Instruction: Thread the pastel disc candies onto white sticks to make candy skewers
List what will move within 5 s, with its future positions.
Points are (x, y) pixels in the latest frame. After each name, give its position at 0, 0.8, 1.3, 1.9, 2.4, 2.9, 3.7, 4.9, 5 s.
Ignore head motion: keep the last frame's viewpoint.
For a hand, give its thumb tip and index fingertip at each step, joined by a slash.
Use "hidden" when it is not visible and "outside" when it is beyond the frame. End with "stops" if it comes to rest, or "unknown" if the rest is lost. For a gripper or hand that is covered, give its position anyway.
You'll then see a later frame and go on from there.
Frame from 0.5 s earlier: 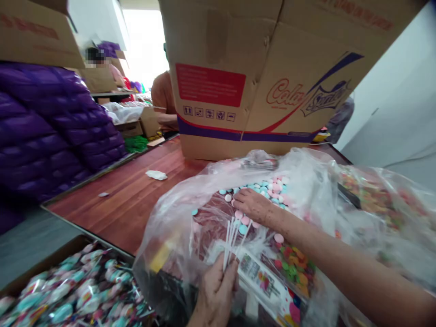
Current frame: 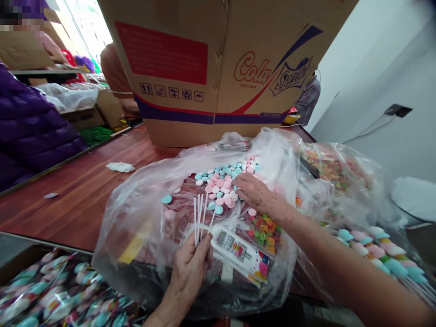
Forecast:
bunch of white sticks: (200, 220) (201, 218) (203, 219) (203, 220) (205, 220) (218, 222) (219, 221) (212, 220) (211, 220)
pink disc candy: hidden hidden hidden (226, 209) (231, 205) (238, 201) (235, 200) (220, 220) (217, 226)
left hand: (210, 235)/(211, 247) (210, 233)/(212, 243) (210, 236)/(211, 247) (210, 236)/(211, 247) (211, 236)/(212, 250) (218, 238)/(217, 254) (219, 236)/(218, 249) (216, 237)/(216, 242) (216, 236)/(215, 245)
right hand: (238, 188)/(233, 189) (254, 210)/(249, 208) (227, 212)/(222, 214) (230, 210)/(227, 209) (226, 213)/(219, 211) (240, 199)/(238, 197) (236, 199)/(233, 194) (222, 224)/(211, 214) (219, 229)/(210, 219)

